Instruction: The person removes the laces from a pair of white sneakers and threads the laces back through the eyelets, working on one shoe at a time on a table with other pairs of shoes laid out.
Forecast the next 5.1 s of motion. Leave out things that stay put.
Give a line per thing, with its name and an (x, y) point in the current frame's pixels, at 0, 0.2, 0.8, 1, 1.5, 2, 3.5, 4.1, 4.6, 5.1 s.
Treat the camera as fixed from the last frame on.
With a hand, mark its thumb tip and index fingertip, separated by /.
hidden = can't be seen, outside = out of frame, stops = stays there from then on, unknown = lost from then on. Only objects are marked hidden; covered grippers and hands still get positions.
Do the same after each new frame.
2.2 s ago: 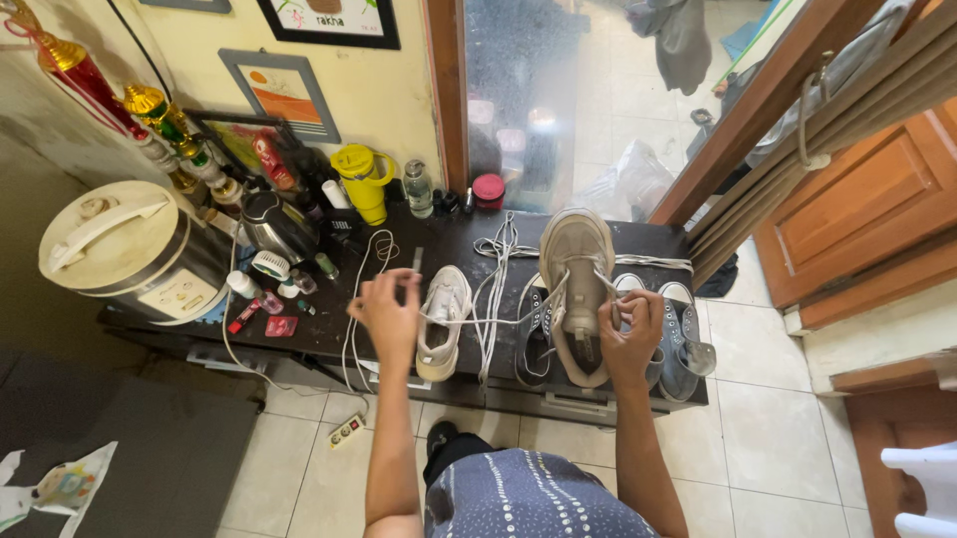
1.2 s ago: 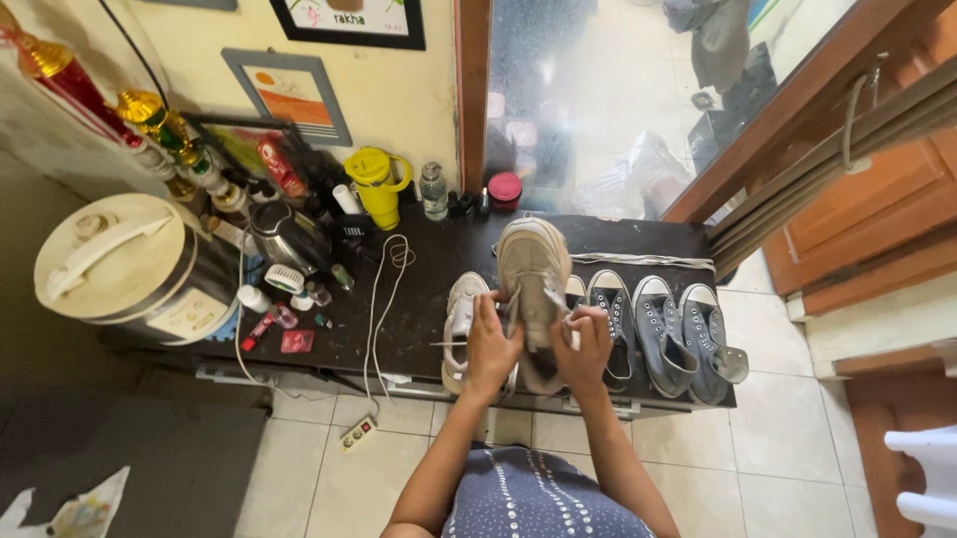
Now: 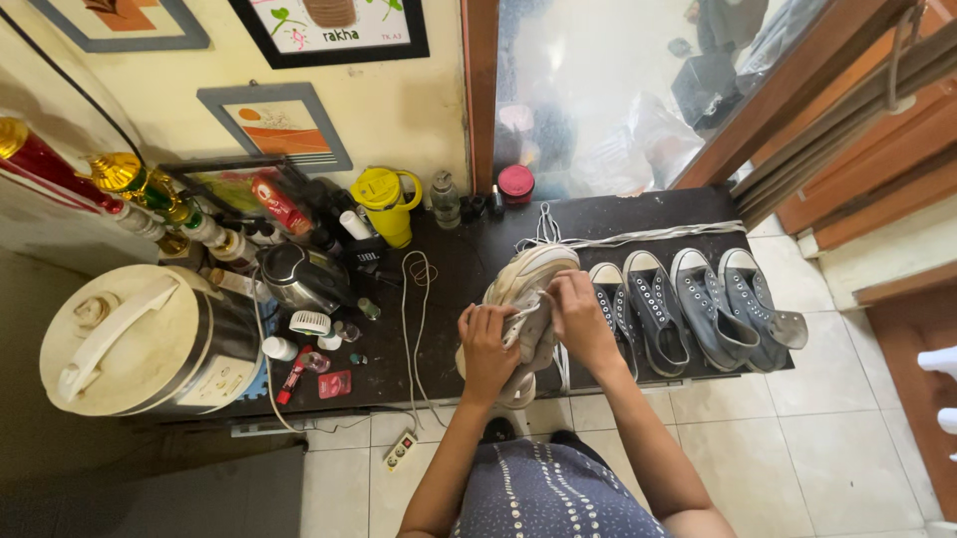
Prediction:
off-white sneaker: (526, 311) (528, 310) (537, 311) (542, 304) (577, 317) (602, 329) (623, 358) (632, 356) (621, 362) (624, 360)
white shoelace: (531, 303) (534, 302) (538, 303) (553, 296) (577, 306) (603, 322) (636, 336) (626, 340) (660, 313) (622, 350)
left hand: (517, 336)/(513, 312) (514, 332)/(509, 311) (519, 331)/(516, 309) (527, 323)/(521, 304) (553, 338)/(556, 312) (584, 345)/(585, 321) (595, 382)/(595, 360) (608, 379)/(609, 358) (591, 380)/(591, 363) (599, 377)/(602, 355)
right hand: (550, 301)/(552, 290) (560, 293)/(567, 286) (561, 298)/(562, 291) (578, 289)/(579, 285) (593, 301)/(600, 294) (624, 319)/(627, 288) (664, 314)/(669, 312) (643, 340)/(643, 328) (704, 280)/(710, 276) (649, 340)/(639, 322)

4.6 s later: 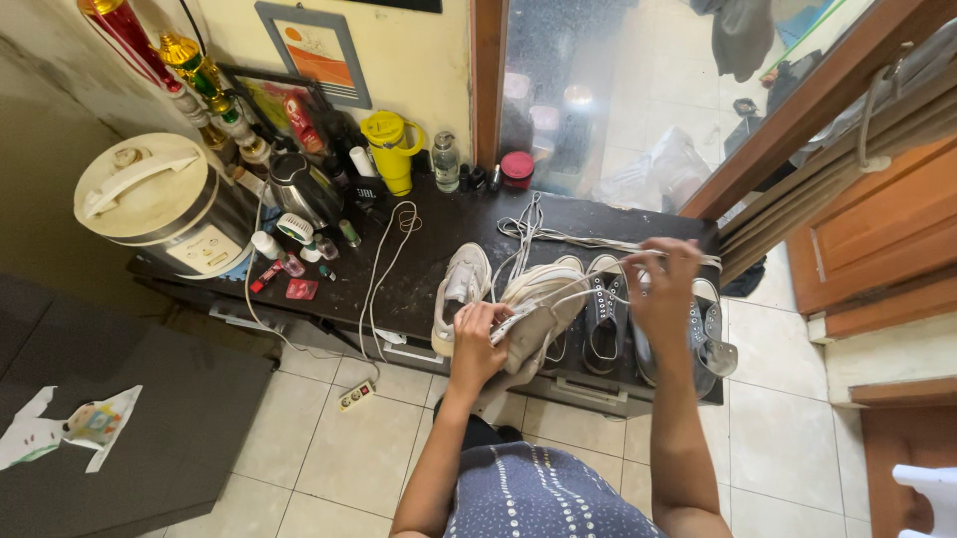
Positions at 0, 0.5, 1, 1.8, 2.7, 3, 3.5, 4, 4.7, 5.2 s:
off-white sneaker: (535, 321) (537, 318) (539, 319) (510, 298) (486, 261) (475, 255) (454, 252) (403, 254) (422, 268) (426, 282)
white shoelace: (579, 284) (534, 306) (534, 306) (521, 277) (504, 239) (495, 240) (492, 243) (514, 254) (424, 252) (425, 259)
left hand: (505, 330)/(507, 312) (512, 329)/(517, 307) (516, 329)/(518, 309) (486, 300)/(481, 288) (467, 267)/(464, 251) (450, 250)/(446, 240) (433, 243)/(428, 233) (381, 245)/(379, 230) (400, 270)/(399, 250) (408, 276)/(406, 261)
right hand: (626, 265)/(630, 261) (561, 304)/(556, 284) (558, 296)/(556, 287) (557, 295)/(561, 290) (506, 248)/(512, 248) (511, 243)/(506, 245) (542, 237)/(536, 230) (668, 249)/(663, 256) (443, 266)/(457, 261) (439, 267)/(449, 269)

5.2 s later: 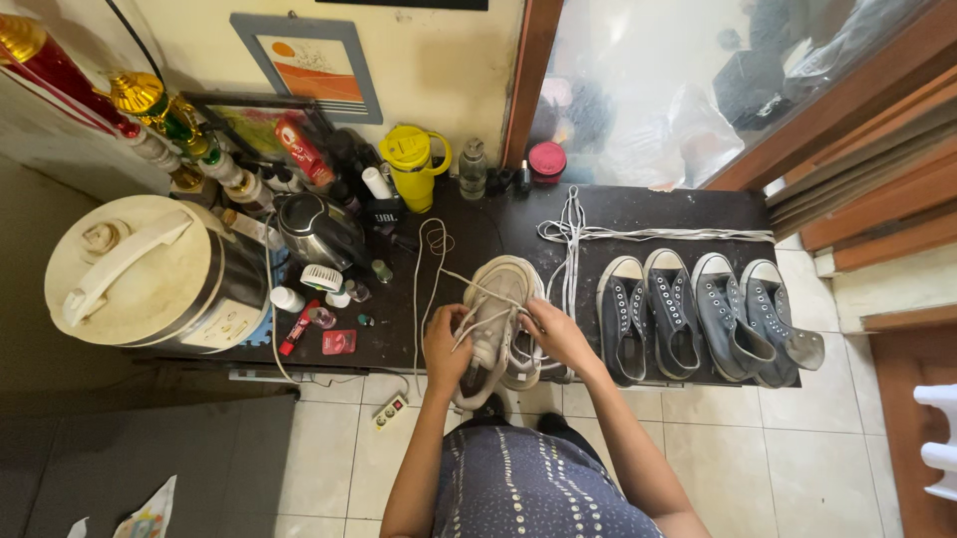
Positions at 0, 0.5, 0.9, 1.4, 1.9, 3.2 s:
off-white sneaker: (490, 324) (476, 327) (476, 327) (463, 330) (462, 323) (473, 331)
white shoelace: (490, 303) (526, 314) (544, 310) (613, 303) (609, 315) (604, 345)
left hand: (470, 322)/(465, 305) (460, 316)/(454, 303) (457, 309)/(451, 300) (436, 307)/(428, 294) (448, 295)/(438, 281) (529, 321)/(538, 306)
right hand: (510, 312)/(520, 309) (550, 274)/(544, 290) (585, 268)/(587, 286) (668, 257)/(655, 266) (651, 278)/(654, 300) (655, 289)/(645, 284)

